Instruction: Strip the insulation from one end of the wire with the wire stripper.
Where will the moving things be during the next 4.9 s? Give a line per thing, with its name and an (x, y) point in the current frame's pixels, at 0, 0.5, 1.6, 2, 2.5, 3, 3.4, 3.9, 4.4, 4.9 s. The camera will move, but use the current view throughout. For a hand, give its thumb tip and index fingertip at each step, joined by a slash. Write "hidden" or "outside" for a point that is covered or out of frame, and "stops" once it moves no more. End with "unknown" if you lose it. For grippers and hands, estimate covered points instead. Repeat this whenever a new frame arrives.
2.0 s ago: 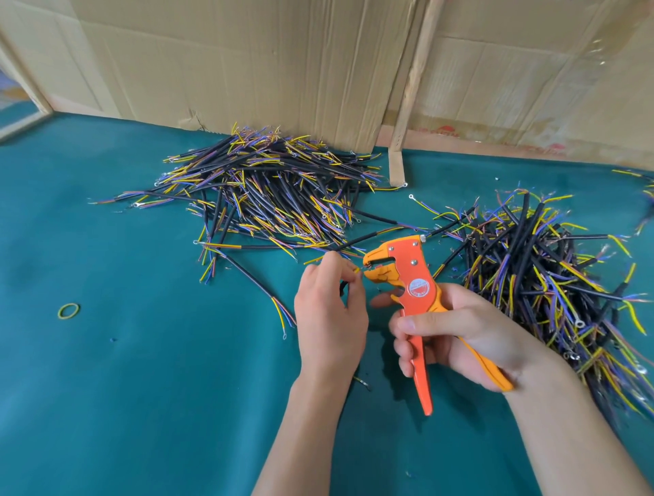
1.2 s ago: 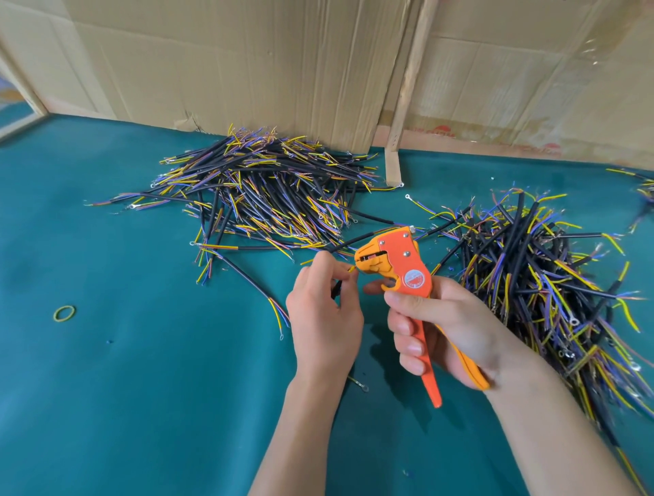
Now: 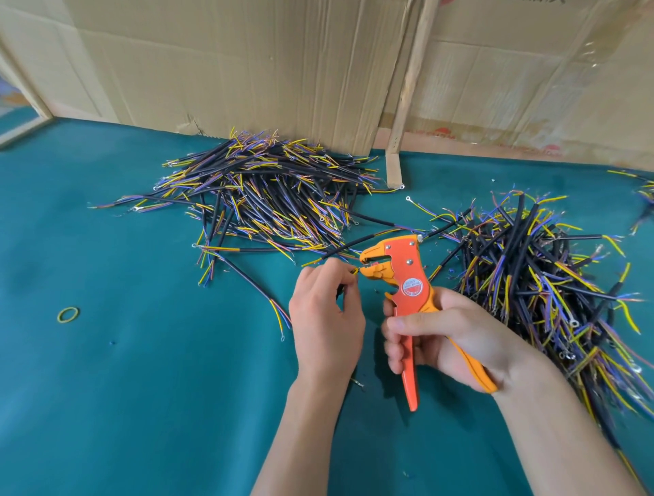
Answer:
orange wire stripper: (413, 297) (414, 294) (433, 287) (413, 308) (417, 307) (420, 307) (426, 302) (430, 302) (423, 306) (429, 308)
black wire with colored leads: (340, 292) (337, 294) (322, 288) (329, 289) (340, 294) (359, 275) (344, 293) (328, 292) (340, 294) (348, 294)
left hand: (344, 283)/(348, 288) (345, 279)/(351, 285) (326, 275)/(332, 278) (331, 277)/(338, 280) (343, 282)/(350, 285) (341, 287)/(353, 285) (349, 280)/(357, 281) (342, 273)/(340, 283) (352, 282)/(354, 287) (355, 286)/(357, 292)
right hand: (384, 331)/(382, 318) (376, 311)/(403, 319) (400, 288)/(383, 299) (381, 357)/(370, 341) (384, 357)/(379, 340) (384, 350)/(398, 350) (379, 327)/(413, 348) (396, 336)/(386, 325) (394, 351)/(379, 334) (393, 329)/(408, 347)

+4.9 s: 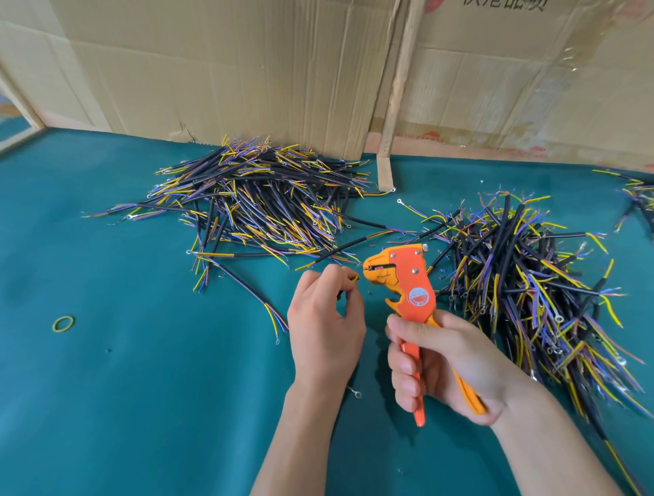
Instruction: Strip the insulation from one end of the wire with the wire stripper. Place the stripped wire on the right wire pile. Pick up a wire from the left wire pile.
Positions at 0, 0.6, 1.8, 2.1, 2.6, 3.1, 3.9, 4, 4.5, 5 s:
orange wire stripper: (418, 307) (412, 306) (439, 289) (440, 289) (420, 295) (433, 287) (433, 286) (433, 286) (432, 286) (463, 277)
black wire with colored leads: (340, 296) (338, 295) (331, 298) (371, 350) hidden hidden hidden hidden hidden hidden
black wire with colored leads: hidden hidden hidden hidden hidden hidden (291, 221) (293, 220) (325, 182) (366, 330)
left hand: (347, 288)/(349, 293) (343, 287)/(346, 288) (340, 282)/(341, 291) (377, 229)/(372, 223) (530, 185)/(496, 208) (288, 208)/(271, 203) (281, 205)/(274, 214) (280, 201)/(278, 210) (334, 157)/(333, 146) (378, 318)/(390, 266)
right hand: (383, 328)/(399, 346) (387, 346)/(371, 335) (404, 313)/(390, 301) (407, 313)/(385, 299) (393, 324)/(372, 307) (406, 309)/(380, 294) (405, 308)/(381, 293) (404, 308)/(379, 293) (403, 308)/(379, 295) (425, 305)/(393, 267)

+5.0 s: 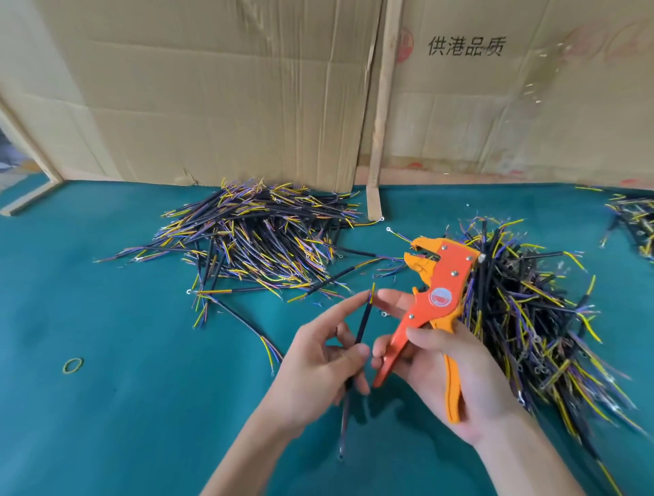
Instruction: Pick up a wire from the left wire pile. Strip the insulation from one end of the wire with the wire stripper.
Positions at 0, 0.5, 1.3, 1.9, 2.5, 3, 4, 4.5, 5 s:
orange wire stripper: (436, 306) (436, 308) (424, 313) (392, 339) (393, 341) (392, 340) (410, 326) (389, 336) (386, 342)
black wire with colored leads: (354, 360) (362, 364) (352, 314) (330, 309) (330, 311) (329, 311) (309, 329) (310, 333) (315, 332)
left hand: (365, 347)/(372, 297) (378, 353)/(384, 290) (347, 319)/(359, 303) (325, 311)/(329, 286) (326, 312)/(333, 292) (322, 314)/(335, 303) (321, 313)/(333, 300) (317, 316)/(328, 302) (323, 319)/(333, 304)
right hand: (399, 335)/(375, 298) (398, 331)/(378, 299) (390, 339)/(368, 308) (367, 383)/(354, 369) (364, 367)/(364, 370) (361, 353)/(369, 375) (378, 357)/(375, 343) (363, 374)/(352, 358) (356, 381)/(353, 368)

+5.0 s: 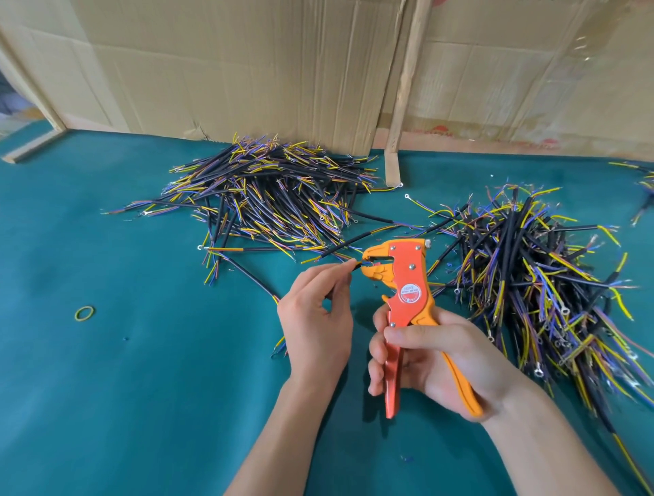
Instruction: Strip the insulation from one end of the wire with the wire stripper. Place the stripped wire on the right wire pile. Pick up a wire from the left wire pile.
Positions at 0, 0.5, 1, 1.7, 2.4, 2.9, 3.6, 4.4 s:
orange wire stripper: (410, 303) (414, 303) (412, 304) (423, 291) (411, 301) (434, 327) (435, 284) (430, 286)
black wire with colored leads: (331, 292) (331, 292) (330, 294) (327, 290) (335, 291) (504, 164) hidden hidden
left hand: (339, 279)/(351, 265) (344, 280)/(358, 268) (347, 282)/(360, 268) (340, 276)/(350, 265) (343, 279)/(355, 266) (513, 165)/(506, 138) (304, 197)/(276, 211) (336, 215)/(321, 235)
right hand: (377, 339)/(372, 328) (378, 327)/(379, 326) (374, 325)/(386, 336) (396, 329)/(372, 308) (384, 304)/(368, 317) (397, 304)/(379, 298) (411, 303)/(389, 286) (409, 303)/(386, 286)

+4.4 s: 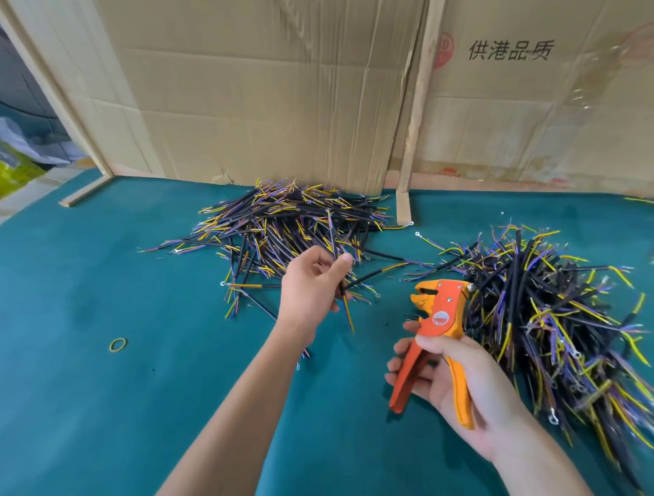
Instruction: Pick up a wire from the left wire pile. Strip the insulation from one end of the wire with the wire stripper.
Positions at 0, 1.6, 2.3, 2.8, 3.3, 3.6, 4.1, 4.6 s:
orange wire stripper: (438, 327) hidden hidden (435, 329) (438, 326) (435, 328) (425, 341) (437, 343)
black wire with colored leads: (339, 276) (401, 371) (401, 379) (396, 324) (384, 317) (367, 323) (347, 321) (382, 311)
left hand: (348, 256)/(334, 275) (416, 324)/(407, 304) (418, 320)/(389, 307) (402, 315)/(390, 301) (396, 313)/(395, 312) (382, 317)/(389, 318) (366, 304)/(367, 309) (376, 312)/(378, 312)

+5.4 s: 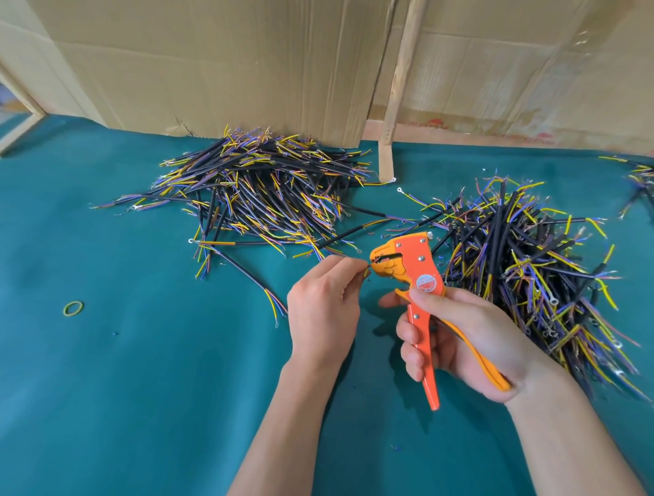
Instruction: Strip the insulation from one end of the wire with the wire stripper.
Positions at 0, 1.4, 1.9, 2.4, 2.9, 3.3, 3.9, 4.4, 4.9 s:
orange wire stripper: (427, 292) (429, 280) (418, 291) (421, 290) (421, 289) (411, 294) (416, 292) (419, 287) (425, 294)
black wire with colored leads: (365, 271) (337, 278) (356, 262) (360, 265) (347, 284) stops
left hand: (358, 271)/(362, 270) (351, 265)/(361, 258) (350, 268)/(359, 270) (352, 269)/(358, 277) (357, 266)/(359, 235) (369, 254)/(369, 256) (352, 259)/(351, 269) (352, 261)/(351, 274) (356, 267)/(356, 277)
right hand: (407, 295)/(379, 311) (399, 298)/(377, 294) (390, 320)/(373, 309) (388, 310)/(384, 309) (386, 305)/(395, 307) (377, 316)/(385, 320) (381, 307)/(404, 317) (386, 317)/(383, 309) (397, 327)/(394, 317)

